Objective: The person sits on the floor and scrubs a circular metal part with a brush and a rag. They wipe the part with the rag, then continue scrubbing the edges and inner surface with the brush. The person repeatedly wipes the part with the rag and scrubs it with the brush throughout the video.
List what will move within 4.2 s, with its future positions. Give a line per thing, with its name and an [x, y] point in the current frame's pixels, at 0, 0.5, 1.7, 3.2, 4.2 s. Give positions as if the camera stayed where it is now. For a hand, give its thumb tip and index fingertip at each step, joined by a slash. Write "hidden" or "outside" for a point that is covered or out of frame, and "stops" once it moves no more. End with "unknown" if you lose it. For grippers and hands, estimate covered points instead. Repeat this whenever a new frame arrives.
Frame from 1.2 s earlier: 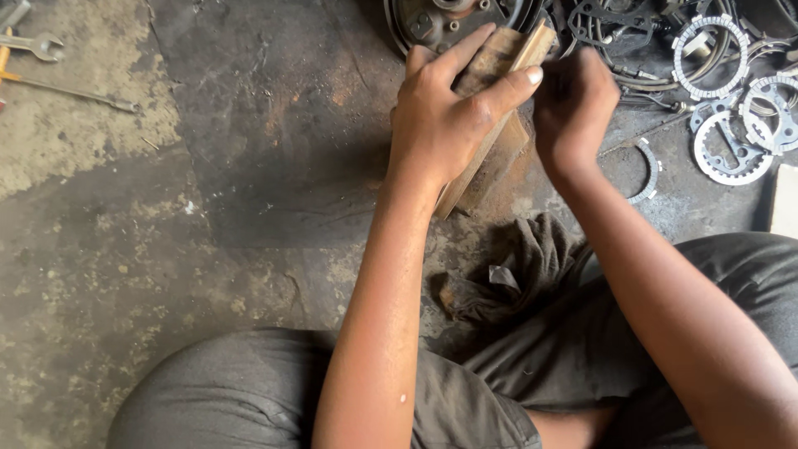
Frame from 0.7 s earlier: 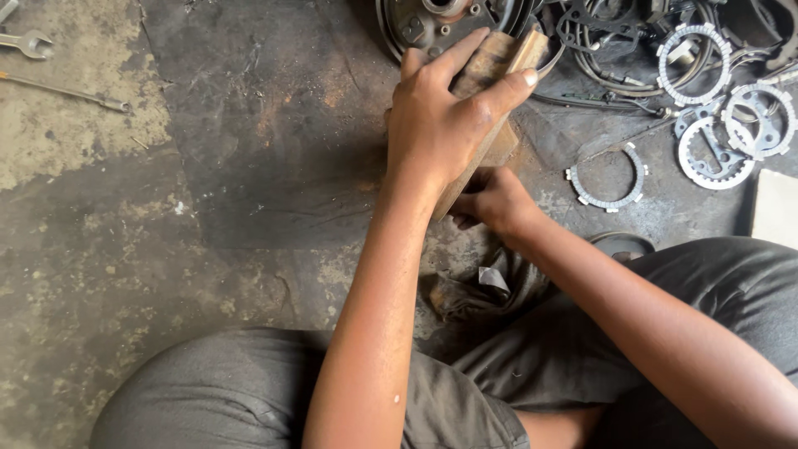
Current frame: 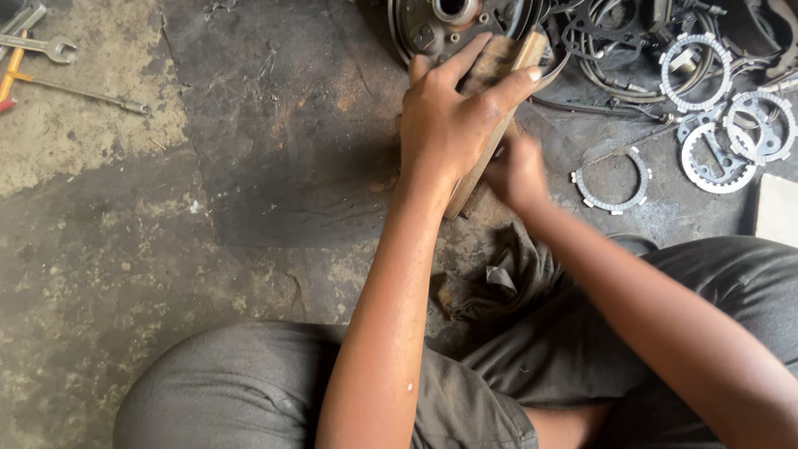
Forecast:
small brown abrasive scrubbing piece: hidden hidden hidden [536, 75] [537, 94]
left hand: [532, 81]/[481, 39] [524, 84]/[478, 42] [520, 80]/[473, 35] [520, 91]/[472, 47] [510, 89]/[462, 54]
right hand: [478, 156]/[483, 133] [496, 136]/[496, 133] [482, 158]/[486, 158] [524, 93]/[524, 100] [542, 91]/[541, 86]

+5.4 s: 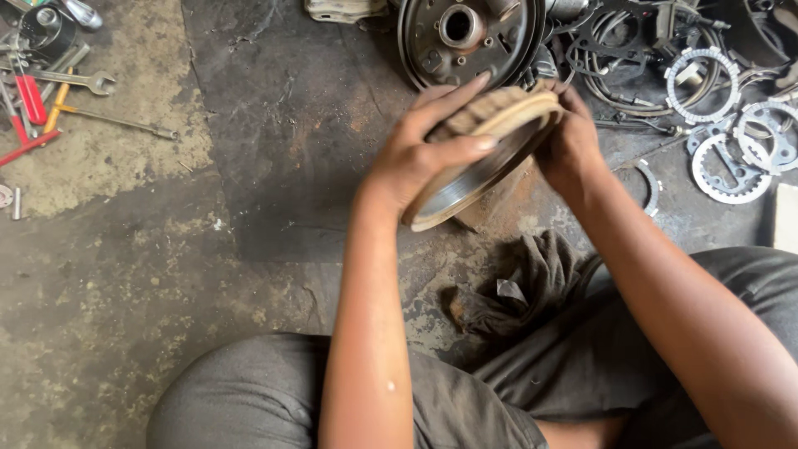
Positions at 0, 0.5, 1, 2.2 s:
rusty metal brake drum: [480, 156] [502, 152] [462, 170] [447, 159]
small brown abrasive scrubbing piece: [552, 89] [588, 38] [535, 52] [540, 74]
left hand: [485, 145]/[473, 72] [501, 116]/[462, 38] [457, 108]/[452, 102] [476, 131]/[443, 91]
right hand: [556, 94]/[544, 86] [605, 38]/[604, 38] [554, 48]/[546, 48] [550, 63]/[552, 64]

